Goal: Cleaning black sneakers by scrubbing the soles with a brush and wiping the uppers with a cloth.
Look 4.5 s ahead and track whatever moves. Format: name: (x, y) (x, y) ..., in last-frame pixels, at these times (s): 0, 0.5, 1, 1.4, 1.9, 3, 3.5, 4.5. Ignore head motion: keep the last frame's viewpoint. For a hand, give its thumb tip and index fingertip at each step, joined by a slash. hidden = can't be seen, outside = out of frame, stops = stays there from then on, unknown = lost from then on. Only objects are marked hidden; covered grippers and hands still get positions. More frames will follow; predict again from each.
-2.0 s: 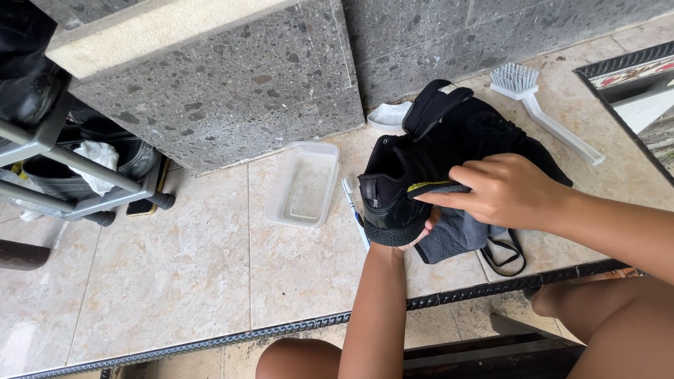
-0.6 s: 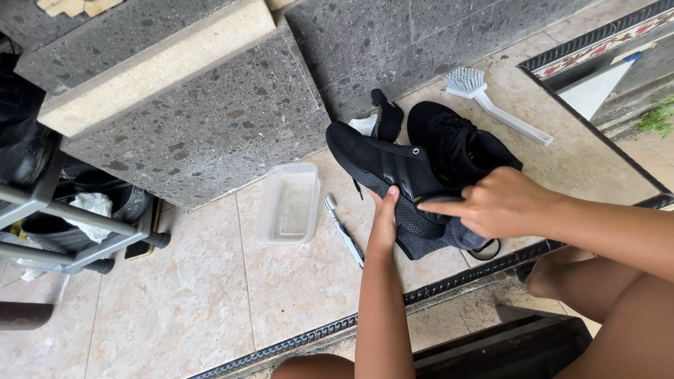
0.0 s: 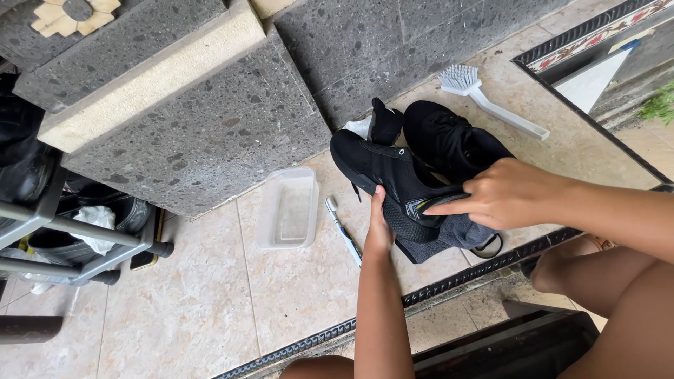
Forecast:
black sneaker without laces: (390, 179) (378, 180) (387, 173) (387, 180) (383, 178) (378, 181) (380, 186) (371, 185)
grey cloth with yellow mark: (448, 226) (443, 229) (442, 230) (442, 233) (433, 231) (435, 232) (432, 235) (443, 220)
left hand: (379, 186)/(396, 178) (356, 178)/(392, 173) (374, 178)/(376, 168) (360, 178)/(390, 172) (357, 178)/(392, 172) (354, 183)/(386, 174) (371, 183)/(413, 192) (356, 190)/(392, 172)
right hand: (472, 204)/(429, 210) (467, 218)/(421, 217) (458, 210)/(412, 198) (465, 223)/(419, 226) (449, 214)/(401, 203) (455, 220)/(409, 226) (446, 222)/(412, 234) (442, 189)/(408, 187)

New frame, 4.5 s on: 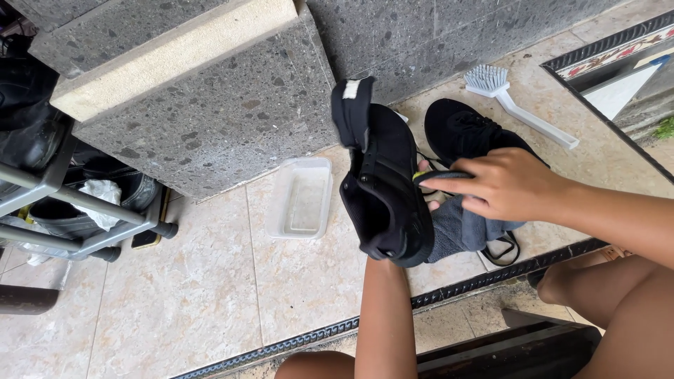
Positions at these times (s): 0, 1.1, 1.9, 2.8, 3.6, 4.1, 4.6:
black sneaker without laces: (385, 181) (417, 182) (411, 187) (400, 188) (419, 194) (415, 194) (426, 194)
grey cloth with yellow mark: (461, 221) (475, 201) (475, 216) (471, 222) (473, 210) stops
left hand: (370, 185)/(408, 170) (377, 175)/(413, 166) (381, 183)/(418, 171) (386, 188)/(419, 184) (357, 232)/(384, 230) (398, 189)/(425, 191) (402, 184)/(426, 188)
right hand: (462, 190)/(427, 185) (463, 175)/(429, 185) (472, 187)/(438, 208) (472, 190)/(438, 217) (465, 178)/(436, 188) (466, 186)/(436, 197) (471, 185)/(443, 197)

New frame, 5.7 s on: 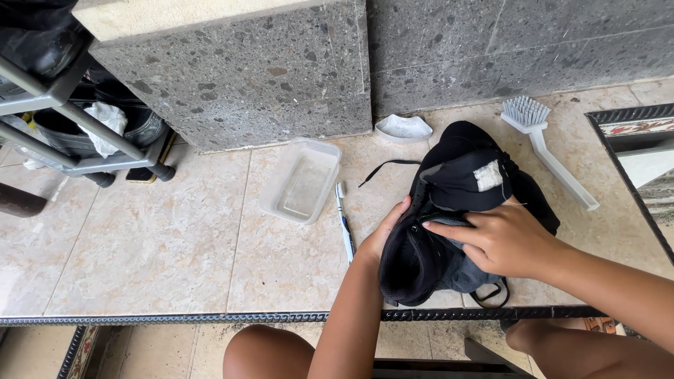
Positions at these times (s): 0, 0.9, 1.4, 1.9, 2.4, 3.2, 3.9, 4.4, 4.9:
black sneaker without laces: (434, 211) (436, 211) (436, 211) (434, 210) (436, 210) (435, 212) (430, 213) (435, 217) (422, 221)
grey cloth with yellow mark: (465, 261) (475, 252) (472, 265) (472, 263) (472, 267) (497, 247) (476, 251) (483, 262) (477, 262)
left hand: (409, 196)/(435, 210) (409, 193)/(434, 191) (410, 193)/(427, 177) (410, 194)/(437, 188) (410, 192)/(429, 175) (407, 192)/(444, 198) (409, 199)/(438, 216) (408, 196)/(445, 210) (396, 197)/(430, 207)
right hand: (467, 230)/(430, 220) (481, 232)/(431, 207) (483, 255)/(424, 235) (478, 249)/(425, 226) (480, 258)/(421, 245) (497, 220)/(453, 210) (485, 223)/(448, 197) (493, 220)/(515, 228) (483, 235)/(473, 226)

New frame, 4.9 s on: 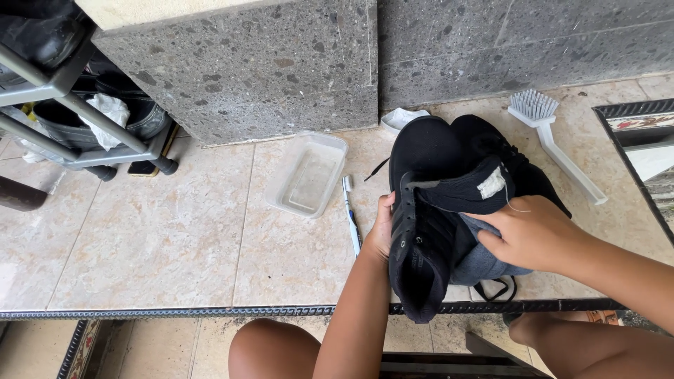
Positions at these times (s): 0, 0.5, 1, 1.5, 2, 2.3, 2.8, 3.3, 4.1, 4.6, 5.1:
black sneaker without laces: (425, 215) (430, 226) (434, 241) (446, 240) (450, 238) (421, 205) (435, 209) (437, 214) (435, 218) (432, 209) (436, 205)
grey cloth with yellow mark: (480, 255) (491, 255) (496, 235) (507, 233) (512, 222) (522, 220) (500, 244) (497, 250) (504, 251) (501, 247) (473, 239)
left hand: (400, 190)/(434, 201) (408, 212)/(435, 213) (412, 227)/(442, 231) (433, 226)/(449, 234) (437, 226)/(451, 235) (401, 195)/(426, 198) (422, 198)/(432, 192) (416, 199)/(436, 209) (419, 202)/(439, 211) (415, 192)/(434, 185) (419, 188)/(429, 171)
right hand: (487, 228)/(477, 219) (489, 227)/(446, 197) (497, 246)/(453, 230) (509, 240)/(459, 219) (524, 228)/(475, 201) (561, 183)/(520, 131) (505, 208)/(449, 180) (489, 215)/(440, 194) (504, 233)/(449, 222) (507, 225)/(449, 221) (503, 242)/(443, 240)

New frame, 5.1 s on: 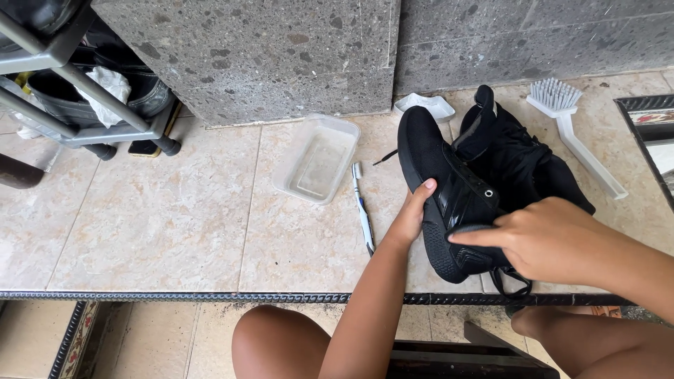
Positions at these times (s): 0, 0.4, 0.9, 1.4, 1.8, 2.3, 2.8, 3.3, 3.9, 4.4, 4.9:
black sneaker without laces: (449, 196) (451, 194) (455, 197) (452, 193) (455, 200) (457, 210) (443, 209) (444, 207) (437, 214) (437, 211) (432, 205)
grey cloth with yellow mark: (487, 232) (482, 211) (537, 254) (471, 203) (529, 239) (518, 236) (511, 241) (512, 240) (534, 228) (496, 267) (485, 262)
left hand: (433, 178)/(442, 160) (434, 178)/(434, 156) (435, 176)/(422, 152) (430, 175)/(425, 152) (427, 171)/(436, 155) (435, 181)/(455, 180) (423, 182)/(448, 184) (423, 182)/(447, 195) (408, 195)/(433, 191) (405, 192)/(429, 192) (403, 188)/(470, 176)
right hand: (518, 236)/(455, 231) (522, 228)/(460, 215) (515, 202)/(458, 186) (505, 212)/(449, 207) (512, 195)/(456, 183) (515, 189)/(463, 159) (511, 209)/(462, 196) (528, 217)/(463, 201) (537, 190)/(535, 114) (495, 260)/(440, 247) (497, 251)/(435, 248)

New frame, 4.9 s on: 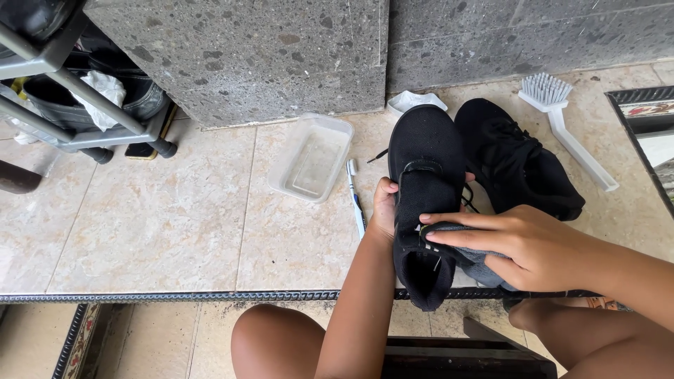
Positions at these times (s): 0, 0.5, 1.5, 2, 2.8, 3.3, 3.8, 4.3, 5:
black sneaker without laces: (428, 202) (433, 218) (430, 188) (418, 183) (428, 173) (423, 168) (439, 187) (441, 197) (441, 198)
grey cloth with yellow mark: (480, 257) (508, 251) (519, 236) (514, 238) (510, 262) (439, 210) (490, 279) (487, 285) (479, 284)
left hand: (398, 186)/(465, 172) (408, 198)/(435, 194) (399, 169)/(416, 163) (387, 167)/(385, 156) (413, 166)/(376, 152) (412, 164)/(372, 152) (415, 165)/(398, 148) (418, 172)/(416, 150) (418, 175)/(425, 153)
right hand: (492, 246)/(430, 245) (496, 201)/(449, 180) (510, 200)/(462, 174) (515, 199)/(461, 201) (503, 238)/(447, 238) (460, 223)/(417, 212) (481, 240)/(426, 227) (484, 251)/(422, 243) (478, 243)/(420, 231)

